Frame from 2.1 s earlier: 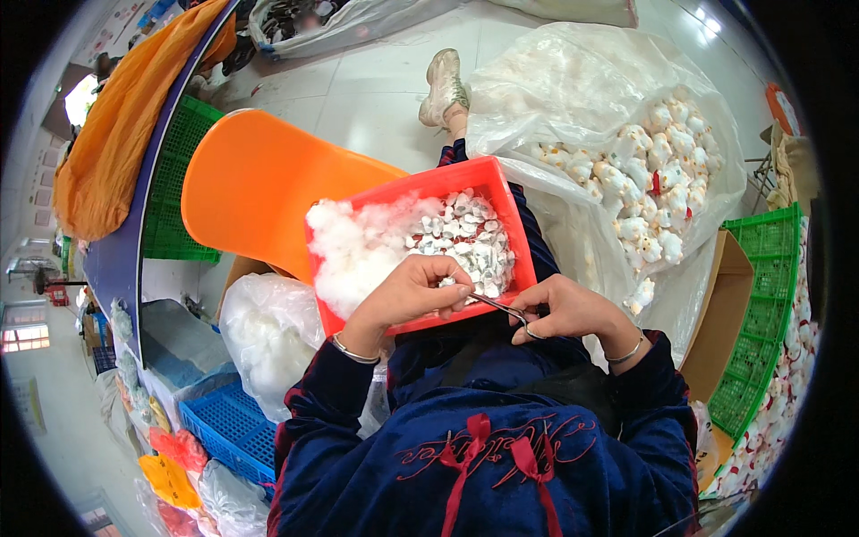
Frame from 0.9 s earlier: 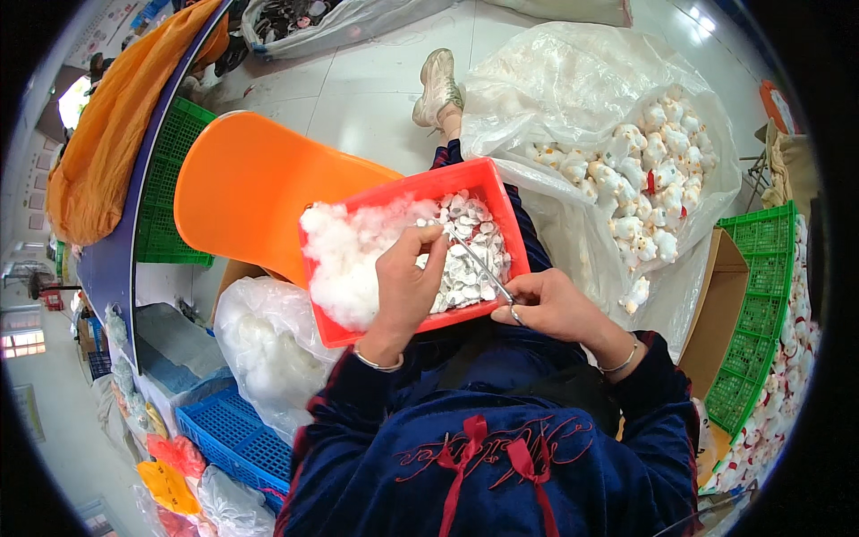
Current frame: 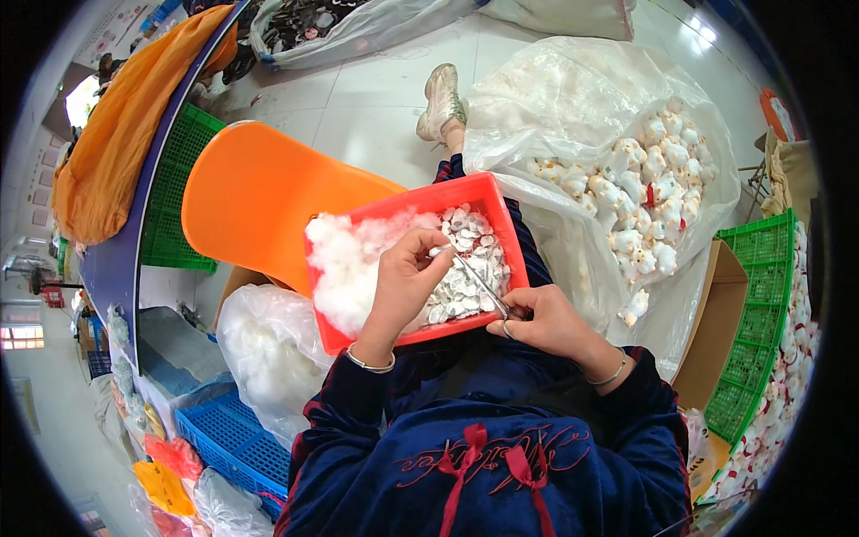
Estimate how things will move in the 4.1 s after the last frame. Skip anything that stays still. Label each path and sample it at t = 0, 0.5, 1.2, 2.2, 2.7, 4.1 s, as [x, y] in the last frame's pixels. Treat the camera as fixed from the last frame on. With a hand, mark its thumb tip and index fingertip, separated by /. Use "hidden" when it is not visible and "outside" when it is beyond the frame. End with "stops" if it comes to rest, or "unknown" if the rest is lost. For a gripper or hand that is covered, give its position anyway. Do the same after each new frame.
metal forceps: [483, 285] [520, 293] [484, 288] [486, 289] [482, 290] [479, 283]
left hand: [451, 254]/[445, 244] [408, 268]/[421, 244] [449, 266]/[447, 261] [449, 267]/[444, 263] [450, 262]/[443, 263] [437, 254]/[440, 245]
right hand: [491, 326]/[514, 323] [535, 335]/[543, 330] [505, 341]/[522, 318] [499, 338]/[518, 329] [490, 335]/[507, 326] [490, 322]/[501, 304]

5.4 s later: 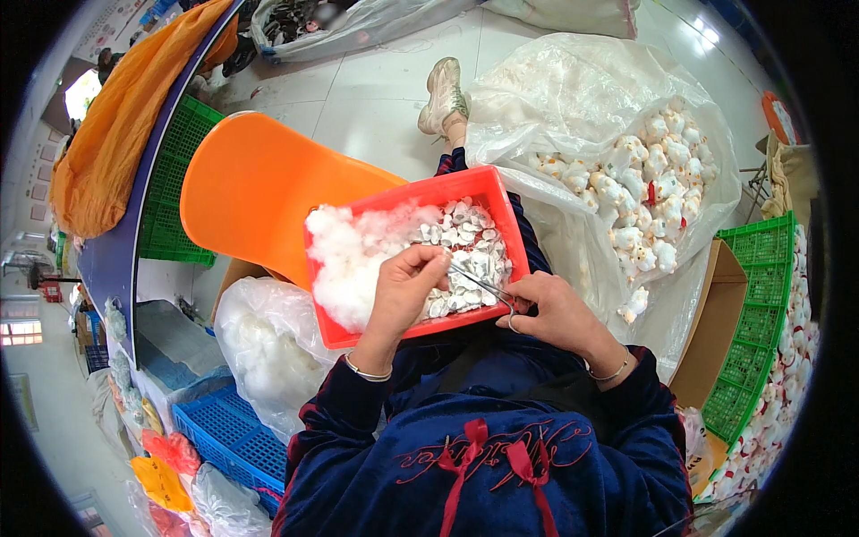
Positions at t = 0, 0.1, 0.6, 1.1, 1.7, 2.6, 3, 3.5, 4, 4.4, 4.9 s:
metal forceps: [483, 283] [489, 282] [490, 258] [490, 235] [497, 248] [434, 224] [497, 262] [471, 276] [470, 285] [511, 248] [499, 260]
small white fabric piece: [444, 252] [435, 250] [393, 241] [392, 252] hidden hidden hidden [387, 219] [396, 216] [416, 230] [437, 243]
tuft of white stuffing: hidden hidden hidden hidden hidden [390, 224] [430, 245] [403, 268] [414, 266] [417, 273] [434, 280]
left hand: [436, 255]/[441, 253] [415, 238]/[419, 238] [382, 236]/[389, 235] [383, 250]/[390, 246] [431, 275]/[435, 271] [432, 301]/[431, 298] [389, 259]/[399, 260] [372, 217]/[383, 224] [378, 215]/[394, 216] [414, 232]/[418, 224] [437, 249]/[439, 240]
right hand: [505, 324]/[506, 295] [512, 320]/[512, 289] [470, 224]/[468, 212] [515, 268]/[515, 244] [522, 287]/[519, 260] [453, 237]/[456, 228] [517, 297]/[502, 282] [502, 314]/[499, 277] [501, 317]/[494, 284] [544, 287]/[536, 260] [538, 295]/[526, 263]

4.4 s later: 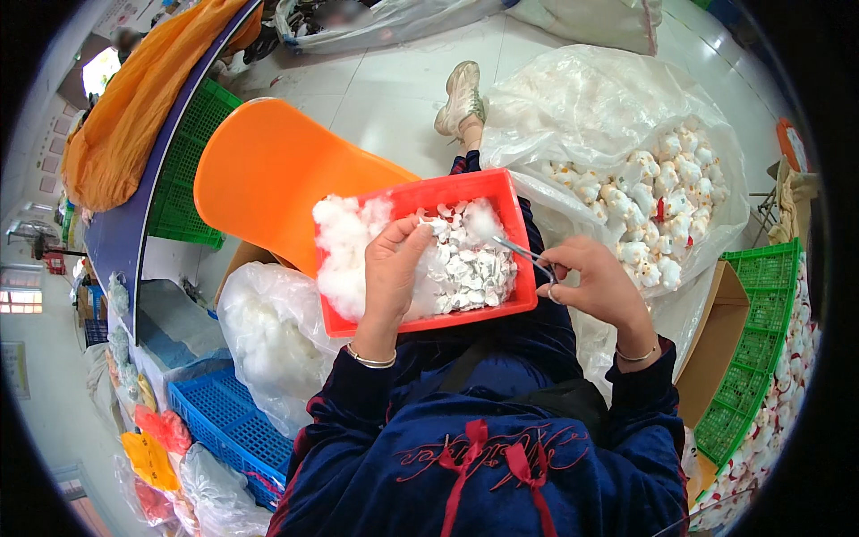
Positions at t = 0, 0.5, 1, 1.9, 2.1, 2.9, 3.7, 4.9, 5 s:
metal forceps: [519, 251] [507, 262] [505, 271] [505, 253] [503, 259] [525, 265] [505, 273] [485, 280] [477, 287]
small white fabric piece: [428, 226] [447, 240] [454, 247] [466, 252] [450, 245] [422, 210] [392, 206] [412, 202] [413, 202]
tuft of white stuffing: [425, 268] [442, 277] [449, 279] [466, 270] [449, 272] [416, 251] [392, 246] [418, 247] [420, 249]
left hand: [426, 228]/[430, 221] [447, 246]/[450, 238] [456, 259]/[459, 253] [465, 262]/[468, 253] [456, 254]/[458, 244] [406, 208]/[418, 212] [379, 207]/[388, 207] [401, 205]/[415, 205] [401, 205]/[415, 204]
right hand: [549, 292]/[543, 264] [542, 299]/[532, 267] [541, 303]/[531, 273] [545, 296]/[537, 241] [546, 298]/[536, 252] [545, 304]/[544, 250] [537, 315]/[529, 286] [510, 330]/[512, 270] [505, 332]/[505, 277]

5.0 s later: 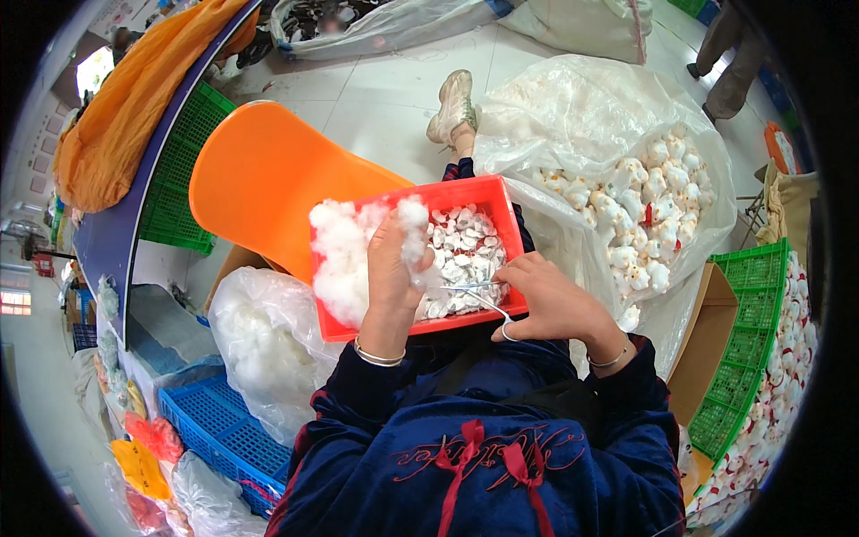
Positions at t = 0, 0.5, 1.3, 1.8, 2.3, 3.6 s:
metal forceps: [472, 290] [503, 257] [489, 266] [484, 260] [469, 265] [470, 253]
small white fabric piece: [411, 207] hidden hidden hidden hidden [436, 246]
tuft of white stuffing: [417, 252] [441, 253] hidden hidden [422, 247] [425, 289]
left hand: [399, 209]/[412, 209] [432, 239]/[437, 230] [438, 251]/[443, 249] [444, 252]/[448, 252] [408, 215]/[419, 212] [425, 236]/[433, 239]
right hand: [501, 334]/[500, 280] [532, 293]/[528, 263] [524, 293]/[518, 250] [516, 288]/[511, 269] [479, 303]/[476, 260] [506, 291]/[502, 245]

